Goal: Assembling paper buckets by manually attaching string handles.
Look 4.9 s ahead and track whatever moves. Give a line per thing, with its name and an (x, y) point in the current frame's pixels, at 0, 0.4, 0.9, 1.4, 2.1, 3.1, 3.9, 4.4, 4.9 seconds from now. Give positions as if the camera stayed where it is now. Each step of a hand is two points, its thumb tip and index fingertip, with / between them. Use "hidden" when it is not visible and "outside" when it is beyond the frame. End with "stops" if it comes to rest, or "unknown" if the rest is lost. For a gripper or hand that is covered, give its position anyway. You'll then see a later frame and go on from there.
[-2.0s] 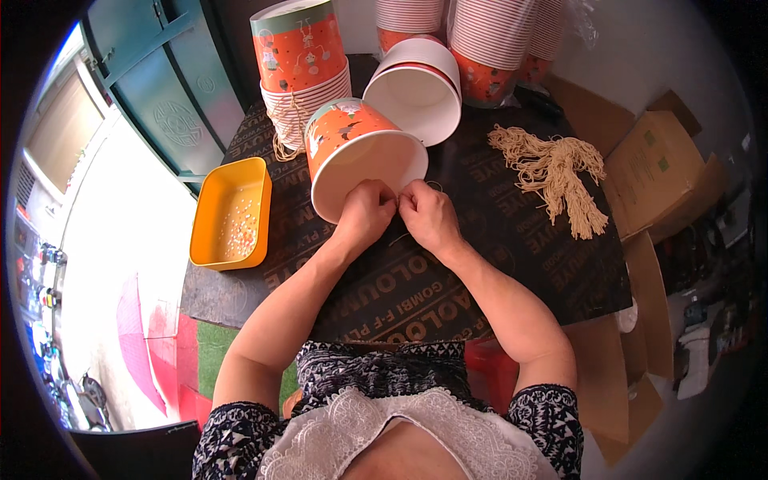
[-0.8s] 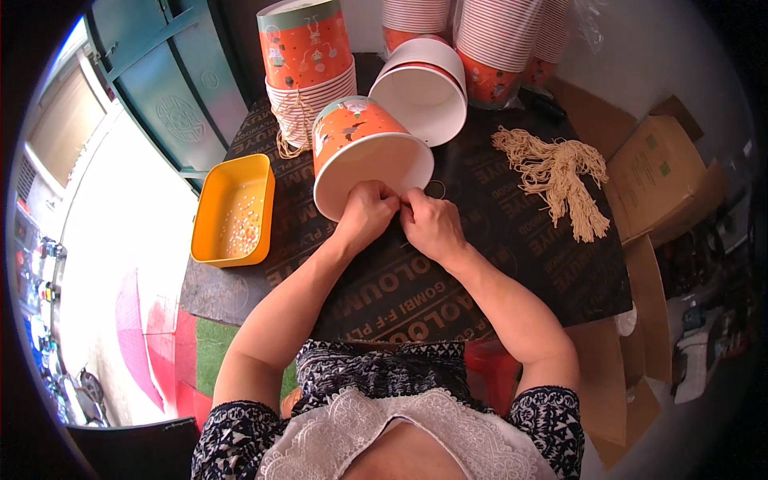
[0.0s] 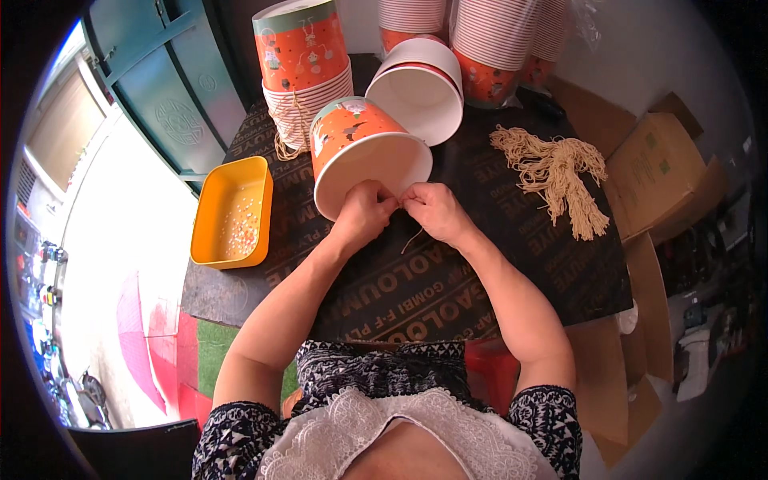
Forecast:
orange printed paper bucket: (367, 158) (368, 157) (360, 158) (359, 155) (371, 149) (378, 151) (365, 190) (350, 177) (338, 212)
beige handle string: (413, 238) (411, 239) (409, 239) (425, 184) (406, 230) (419, 219) (413, 244) (411, 205) (406, 254)
left hand: (398, 200)/(393, 206) (399, 206)/(394, 209) (395, 203)/(393, 207) (389, 202)/(387, 207) (379, 200)/(376, 202) (397, 220)/(397, 216) (337, 193)/(307, 169) (310, 209)/(310, 210) (340, 258)/(329, 275)
right hand: (406, 200)/(404, 201) (405, 201)/(403, 200) (403, 200)/(404, 200) (410, 202)/(409, 203) (414, 216)/(406, 218) (421, 185)/(423, 199) (416, 183)/(421, 189) (429, 258)/(431, 255) (430, 265)/(422, 295)

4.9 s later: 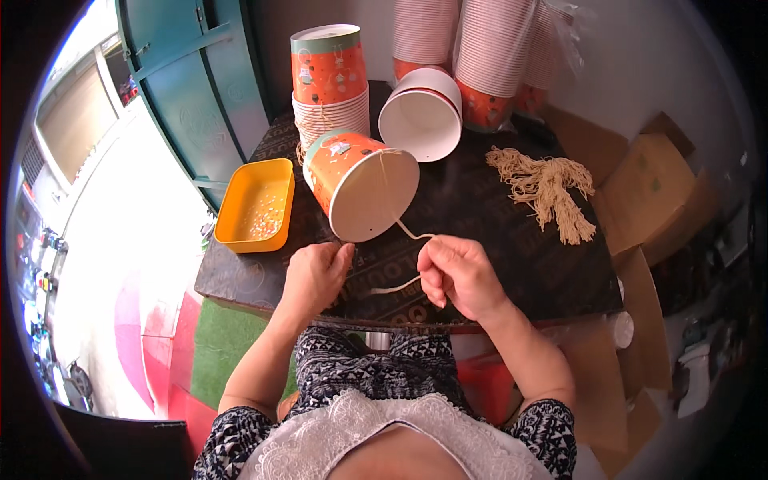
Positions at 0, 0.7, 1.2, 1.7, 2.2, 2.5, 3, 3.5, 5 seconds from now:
orange printed paper bucket: (362, 186) (370, 159) (370, 159) (370, 159) (371, 147) (380, 152) (374, 161) (370, 160) (401, 172)
beige handle string: (410, 235) (437, 215) (460, 212) (436, 197) (434, 210) (443, 210) (447, 213) (448, 198) (446, 162)
left hand: (353, 246)/(340, 263) (419, 267)/(420, 245) (415, 272)/(414, 280) (429, 237)/(428, 232) (421, 197)/(411, 198) (407, 214)/(401, 203) (359, 219)/(357, 197) (343, 205)/(338, 193) (368, 188)/(373, 181)
right hand: (430, 245)/(423, 272) (448, 222)/(440, 243) (469, 222)/(464, 240) (437, 228)/(430, 213) (435, 189)/(436, 196) (442, 182)/(442, 187) (472, 165)/(471, 170) (477, 163)/(479, 166) (434, 214)/(441, 212)

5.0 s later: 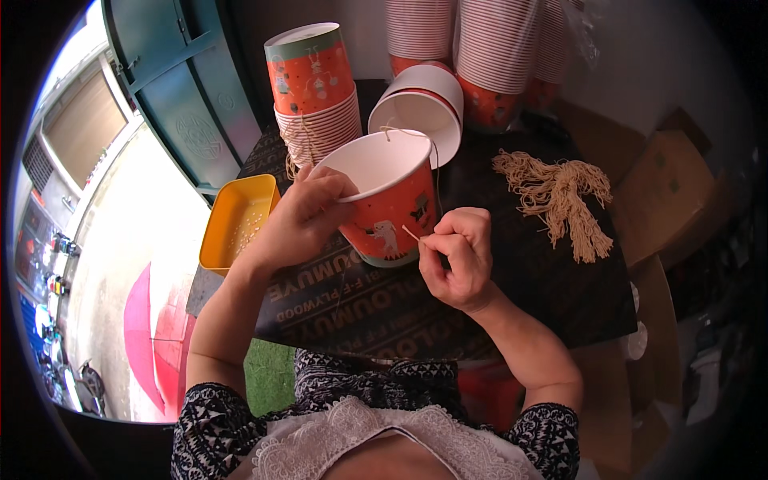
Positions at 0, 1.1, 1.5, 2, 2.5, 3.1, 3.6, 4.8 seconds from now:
orange printed paper bucket: (380, 197) (399, 187) (366, 191) (370, 198) (370, 198) (370, 198) (364, 195) (356, 203)
beige handle string: (438, 180) (449, 200) (429, 216) (422, 223) (419, 225) (403, 226) (401, 223) (346, 197)
left hand: (348, 213)/(354, 204) (367, 194)/(381, 181) (390, 217)/(395, 205) (354, 175)/(363, 178) (364, 186)/(369, 191) (384, 212)/(405, 204) (389, 221)/(388, 221) (386, 250)/(384, 251)
right hand: (424, 240)/(429, 242) (442, 223)/(448, 220) (431, 232)/(438, 230) (420, 241)/(427, 245) (418, 239)/(425, 244) (411, 232)/(418, 235) (408, 225)/(414, 223) (406, 251)/(408, 254)

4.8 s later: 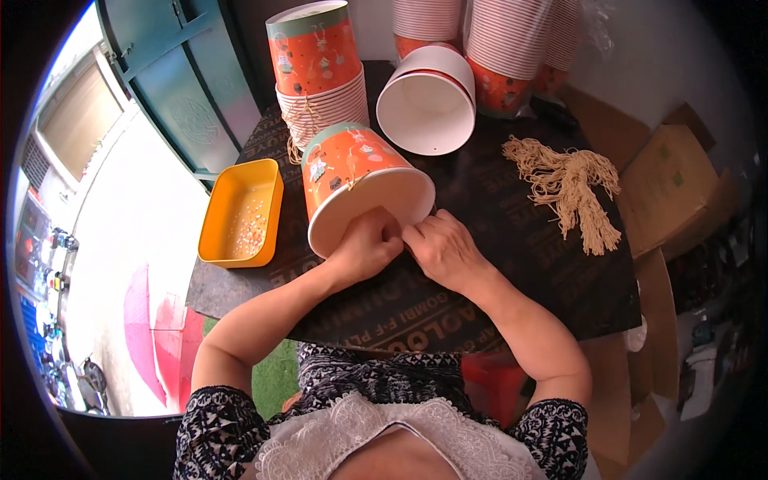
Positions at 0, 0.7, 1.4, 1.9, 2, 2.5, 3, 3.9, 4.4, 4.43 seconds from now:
beige handle string: (353, 184) (361, 201) (383, 227) (359, 276) (354, 276) (358, 273) (360, 273) (360, 263) (374, 256) (373, 256)
left hand: (395, 239)/(392, 239) (396, 230)/(393, 231) (408, 245)/(404, 241) (403, 235)/(398, 238) (400, 236)/(396, 238) (393, 241)/(393, 242) (395, 241)/(395, 238) (396, 242)/(390, 238) (390, 233)/(398, 221) (390, 233)/(397, 219)
right hand: (416, 240)/(417, 243) (404, 279)/(408, 276) (428, 223)/(430, 221) (388, 310)/(381, 307) (399, 291)/(404, 292) (421, 224)/(417, 216) (407, 236)/(408, 231) (412, 227)/(412, 220) stops

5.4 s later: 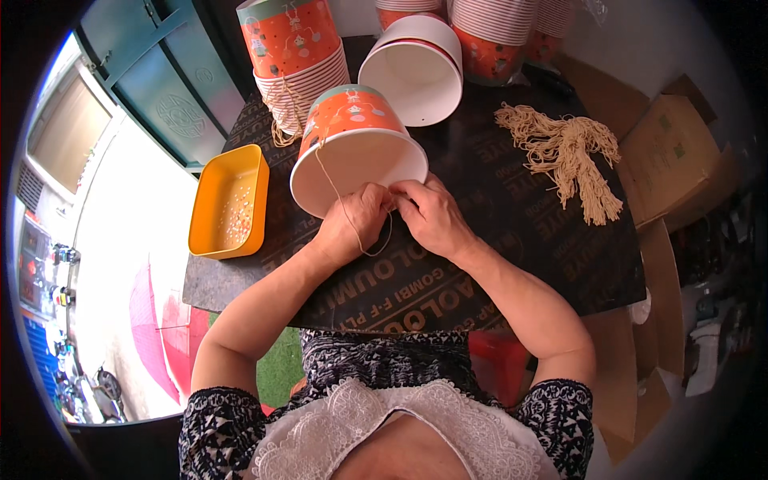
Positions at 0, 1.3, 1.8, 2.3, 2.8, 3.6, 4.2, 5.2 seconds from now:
orange printed paper bucket: (356, 154) (345, 156) (344, 151) (356, 148) (355, 147) (347, 159) (339, 161) (345, 156)
beige handle string: (358, 238) (339, 239) (345, 223) (365, 221) (362, 219) (356, 230) (345, 219) (350, 212)
left hand: (386, 206)/(382, 201) (386, 210)/(385, 216) (387, 198)/(385, 202) (394, 209)/(397, 201) (392, 207)/(391, 203) (397, 209)/(395, 203) (392, 195)/(389, 199) (371, 202)/(377, 196)
right hand: (402, 197)/(397, 186) (408, 211)/(403, 203) (408, 209)/(404, 199) (406, 203)/(404, 199) (416, 195)/(414, 192) (409, 201)/(413, 194) (401, 204)/(402, 197) (396, 202)/(397, 198)

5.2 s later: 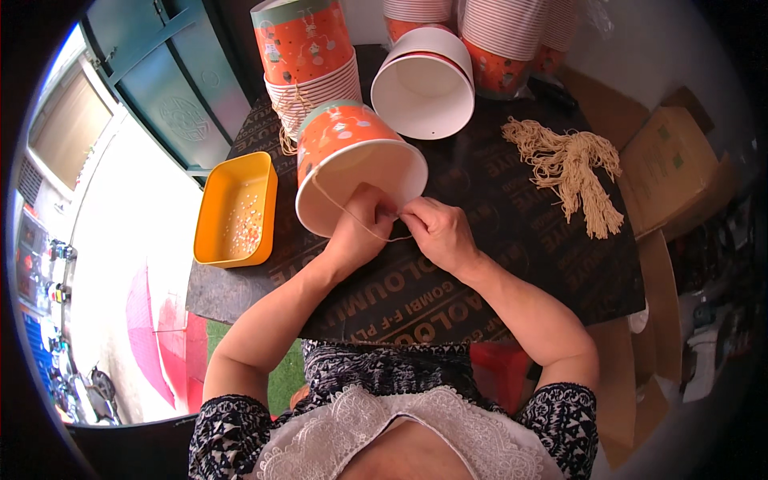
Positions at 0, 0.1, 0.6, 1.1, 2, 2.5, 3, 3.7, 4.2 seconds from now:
beige handle string: (360, 223) (365, 218) (365, 214) (360, 208) stops
left hand: (381, 214)/(387, 208) (384, 216)/(390, 208) (387, 219)/(390, 211) (395, 213)/(391, 214) (393, 209)/(390, 217) (388, 213)/(391, 218) (396, 217)/(393, 215) stops

